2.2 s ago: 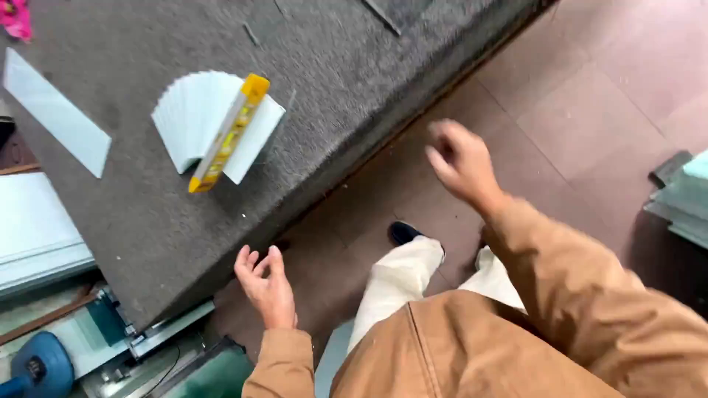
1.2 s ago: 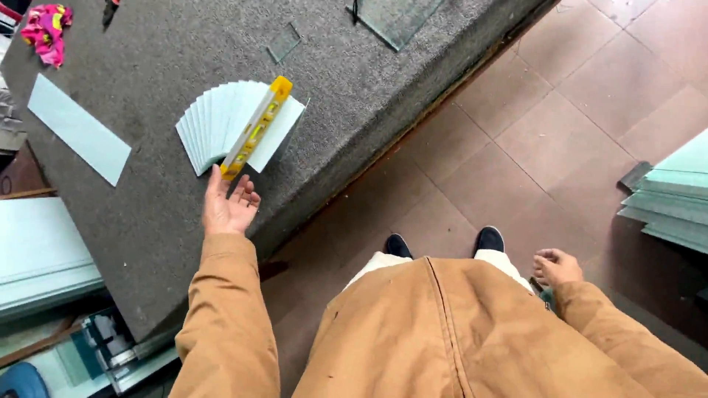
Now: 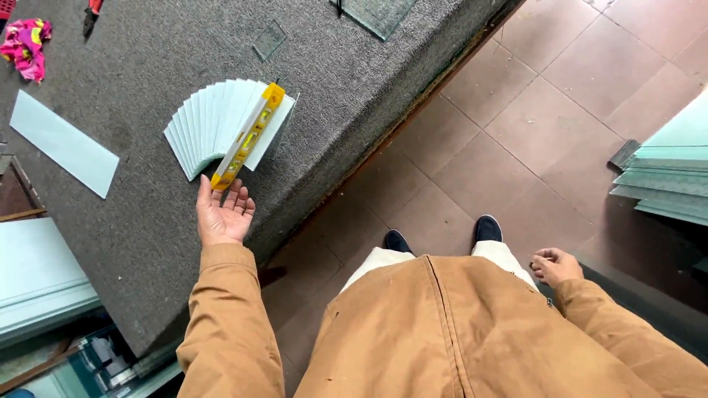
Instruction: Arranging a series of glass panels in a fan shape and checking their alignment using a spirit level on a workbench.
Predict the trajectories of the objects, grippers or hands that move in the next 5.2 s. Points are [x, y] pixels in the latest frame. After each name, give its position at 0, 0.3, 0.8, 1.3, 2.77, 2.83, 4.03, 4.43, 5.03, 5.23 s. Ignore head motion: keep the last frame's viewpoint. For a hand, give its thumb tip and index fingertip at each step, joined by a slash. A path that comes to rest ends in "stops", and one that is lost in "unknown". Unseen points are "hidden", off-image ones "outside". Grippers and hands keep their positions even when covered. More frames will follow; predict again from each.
yellow spirit level: [248, 136] [248, 136] [253, 134] [256, 137] [238, 125] [237, 125] [249, 125] stops
left hand: [204, 177]/[224, 180] [204, 177]/[224, 181] [215, 176]/[232, 175] [216, 177]/[232, 177] [199, 161]/[214, 163] [199, 160]/[214, 162] unknown
right hand: [534, 257]/[533, 259] [533, 258]/[532, 260] [532, 257]/[532, 259] [532, 262]/[530, 264] [535, 255]/[534, 256] [533, 257]/[532, 258] [496, 175]/[489, 173] [348, 70]/[342, 71] [330, 59]/[339, 62] [329, 56]/[335, 60]

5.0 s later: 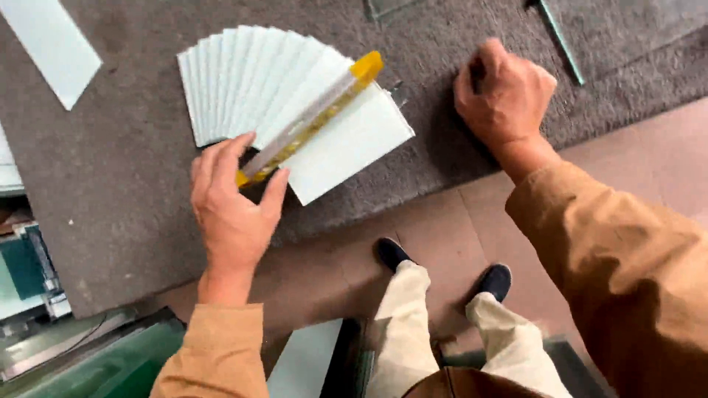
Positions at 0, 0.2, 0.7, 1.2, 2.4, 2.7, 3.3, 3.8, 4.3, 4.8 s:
left hand: [280, 167]/[250, 136] [285, 162]/[261, 138] [281, 161]/[252, 140] [342, 205]/[347, 201] [253, 231]/[289, 218] [202, 189]/[235, 187] [219, 184]/[265, 183] [294, 179]/[297, 187] [294, 165]/[297, 180] [294, 160]/[300, 174]
right hand: [468, 63]/[480, 77] [472, 61]/[479, 74] [469, 62]/[478, 72] [462, 71]/[469, 74] [453, 76]/[465, 80] [450, 74]/[453, 73] [420, 116]/[399, 135] [393, 118]/[381, 133] [389, 114]/[377, 134] [386, 111]/[377, 133]

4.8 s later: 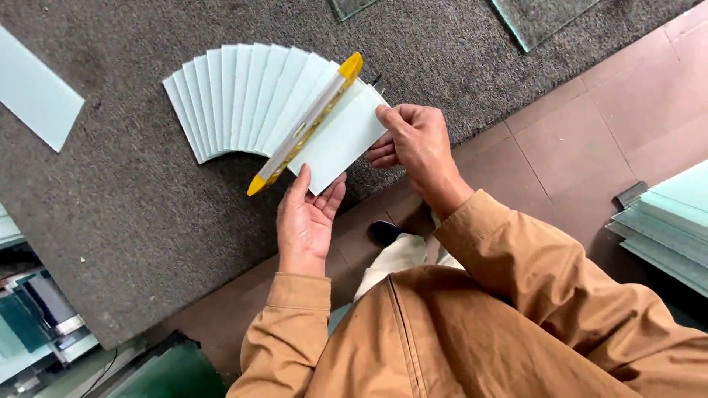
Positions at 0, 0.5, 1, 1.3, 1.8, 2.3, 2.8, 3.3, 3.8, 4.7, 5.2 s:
left hand: [305, 162]/[311, 174] [305, 163]/[310, 171] [304, 163]/[312, 167] [303, 163]/[312, 167] [304, 162]/[316, 167] [303, 161]/[316, 168] [304, 162]/[317, 168] [305, 159]/[320, 163] stops

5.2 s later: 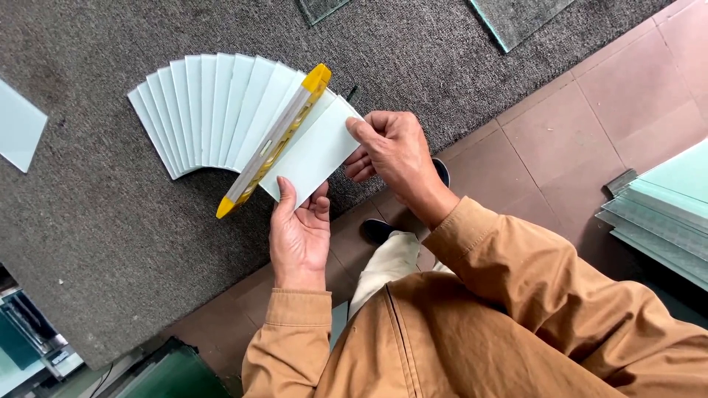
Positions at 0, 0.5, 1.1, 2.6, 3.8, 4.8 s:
small clear glass rectangle: [323, 9] [323, 9] [323, 9] [323, 9] [326, 15] [381, 88]
right hand: [346, 121]/[346, 144] [374, 98]/[364, 78] [352, 102]/[344, 90] [353, 102]/[347, 95] [348, 26]/outside [394, 97]/[387, 49]

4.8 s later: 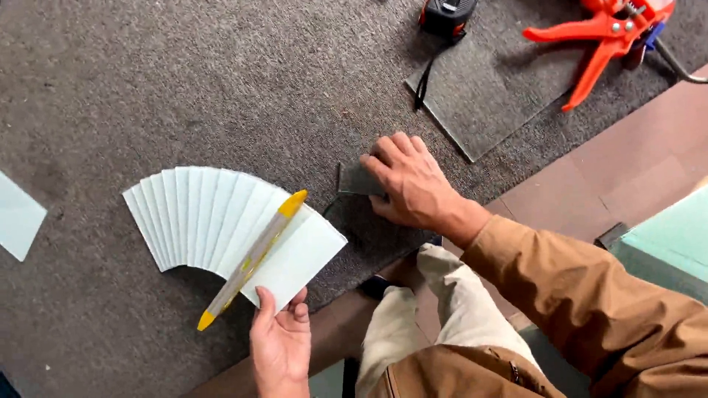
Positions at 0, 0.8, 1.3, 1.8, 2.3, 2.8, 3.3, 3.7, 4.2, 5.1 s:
small clear glass rectangle: [363, 179] [343, 194] [343, 188] [344, 183] [365, 178] [370, 186] stops
left hand: [260, 289]/[270, 273] [270, 291]/[289, 272] unknown
right hand: [371, 199]/[362, 159] [329, 213]/[336, 205] [320, 214]/[331, 198] [335, 208]/[336, 182] [371, 208]/[377, 158] [379, 206]/[387, 173] [376, 204]/[384, 174] stops

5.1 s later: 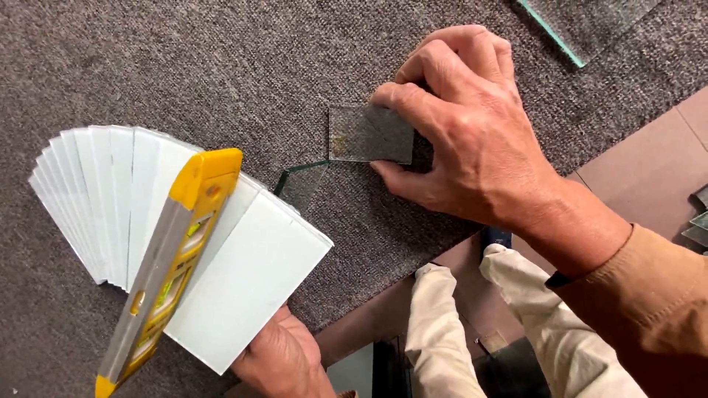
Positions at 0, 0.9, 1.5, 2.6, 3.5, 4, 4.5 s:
small clear glass rectangle: [372, 134] [367, 135] [367, 134] [366, 138] [361, 142] stops
left hand: [242, 288]/[196, 281] [236, 294]/[193, 282] [239, 291]/[196, 281] [236, 294]/[195, 281] [231, 301]/[196, 280] [246, 296]/[206, 285] [259, 287]/[243, 271]
right hand: [373, 156]/[374, 101] [375, 157]/[371, 99] [378, 159]/[372, 101] [373, 160]/[364, 104] [373, 162]/[361, 110] [368, 165]/[359, 108] [373, 168]/[356, 106]

